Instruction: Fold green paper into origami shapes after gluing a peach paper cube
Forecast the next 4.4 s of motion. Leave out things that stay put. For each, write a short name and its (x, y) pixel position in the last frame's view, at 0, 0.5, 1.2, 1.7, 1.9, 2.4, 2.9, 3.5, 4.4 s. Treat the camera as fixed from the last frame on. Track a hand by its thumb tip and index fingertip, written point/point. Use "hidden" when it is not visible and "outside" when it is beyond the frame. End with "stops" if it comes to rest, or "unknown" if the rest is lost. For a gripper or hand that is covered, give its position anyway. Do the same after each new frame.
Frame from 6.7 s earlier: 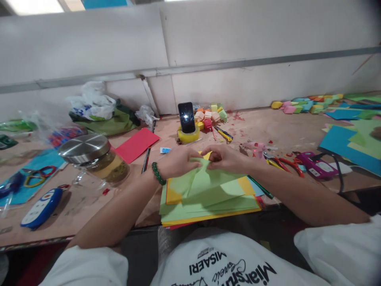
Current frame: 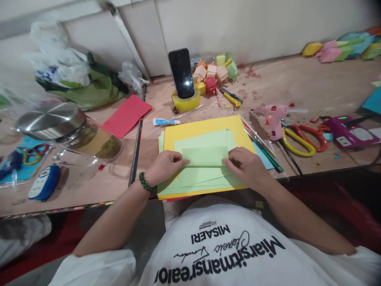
left hand: (189, 160)/(174, 168) (188, 159)/(180, 168) (190, 161)/(179, 168) (191, 161)/(178, 167) (191, 161)/(178, 167) (190, 157)/(178, 166) (191, 161)/(180, 167) (191, 161)/(180, 167) (193, 165)/(200, 163)
right hand: (225, 158)/(231, 166) (224, 158)/(229, 165) (223, 158)/(233, 167) (222, 161)/(233, 168) (225, 160)/(234, 167) (225, 157)/(230, 165) (223, 156)/(231, 164) (225, 157)/(231, 164) (219, 163)/(210, 161)

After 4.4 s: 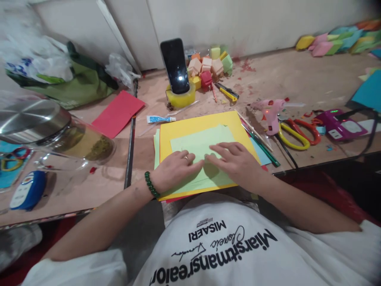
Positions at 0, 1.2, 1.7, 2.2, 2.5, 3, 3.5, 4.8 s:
green utility knife: (264, 149) (264, 149) (264, 149) (264, 149) (274, 146) (296, 145) (277, 165) (280, 173)
left hand: (191, 164)/(198, 161) (185, 175)/(190, 173) (184, 173)/(192, 166) (184, 175)/(192, 168) (206, 157)/(206, 141) (207, 156)/(201, 148) (213, 152)/(209, 153) (221, 166)/(227, 151)
right hand: (218, 161)/(209, 159) (216, 170)/(215, 170) (241, 161)/(232, 166) (259, 157)/(249, 160) (263, 146)/(263, 150) (283, 153)/(279, 153) (261, 164)/(255, 163) (265, 171)/(258, 168)

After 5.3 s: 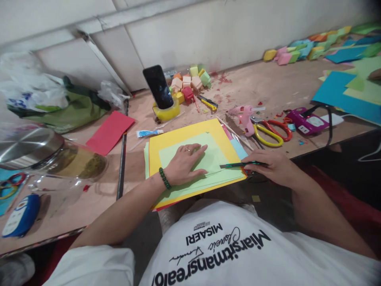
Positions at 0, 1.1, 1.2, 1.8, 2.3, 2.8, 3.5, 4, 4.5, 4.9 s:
light green paper sheet: (195, 159) (196, 160) (197, 161) (197, 167) (198, 157) (195, 155) hidden hidden (194, 156) (194, 156)
green utility knife: (241, 164) (238, 168) (235, 165) (234, 170) (236, 161) (234, 164) (233, 163) (229, 166) (222, 168) (213, 171)
left hand: (209, 173)/(208, 148) (199, 170)/(195, 172) (199, 172)/(198, 178) (201, 187)/(210, 183) (191, 157)/(201, 144) (203, 165)/(210, 151) unknown
right hand: (246, 166)/(240, 165) (243, 168)/(238, 166) (244, 167)/(239, 165) (244, 171)/(239, 169) (240, 164)/(235, 161) (235, 164)/(232, 161) (238, 163)/(233, 162) (235, 164)/(230, 163) (228, 168)/(224, 166) (218, 171)/(215, 170)

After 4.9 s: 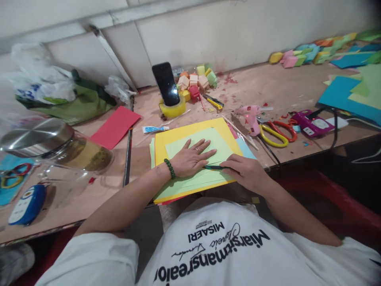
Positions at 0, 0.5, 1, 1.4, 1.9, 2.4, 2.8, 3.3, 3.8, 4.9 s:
light green paper sheet: (200, 153) (204, 151) (206, 151) (205, 151) (204, 153) (194, 153) (196, 153) (199, 157) (200, 158) (210, 160)
green utility knife: (219, 168) (214, 171) (198, 176) (189, 178) (237, 137) (246, 137) stops
light green paper strip: hidden hidden hidden hidden hidden (157, 152) (151, 147) stops
left hand: (209, 162)/(217, 152) (195, 158)/(203, 148) (196, 158)/(204, 148) (195, 158)/(204, 148) (193, 162)/(190, 147) (153, 153)/(152, 135) (194, 168)/(191, 147) (180, 161)/(172, 151) (198, 183)/(191, 162) (184, 175)/(195, 164)
right hand: (224, 168)/(220, 167) (222, 170)/(218, 168) (210, 174)/(207, 172) (203, 177)/(200, 176) (243, 138)/(241, 137) (214, 168)/(210, 159) (202, 173)/(198, 164) (224, 166)/(218, 160) (232, 163)/(229, 169) (232, 159)/(224, 164)

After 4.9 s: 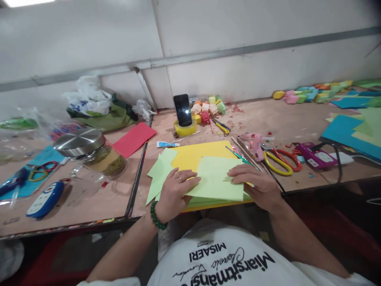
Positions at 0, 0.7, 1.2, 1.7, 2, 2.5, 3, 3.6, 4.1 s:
light green paper sheet: (215, 178) (205, 170) (208, 170) (205, 169) (205, 169) (207, 169) (207, 170) (209, 171) (219, 171)
left hand: (190, 189)/(201, 180) (204, 189)/(205, 191) (202, 172)/(191, 176) (201, 174)/(189, 174) (200, 174)/(190, 175) (200, 175)/(190, 175) (201, 176)/(191, 176) (206, 160)/(192, 163) (214, 165)/(209, 166)
right hand: (236, 179)/(228, 183) (233, 182)/(226, 184) (226, 167)/(228, 164) (222, 170)/(230, 167) (223, 170)/(235, 172) (225, 170)/(227, 161) (219, 170)/(220, 168) (231, 147)/(232, 140) (218, 155)/(224, 141)

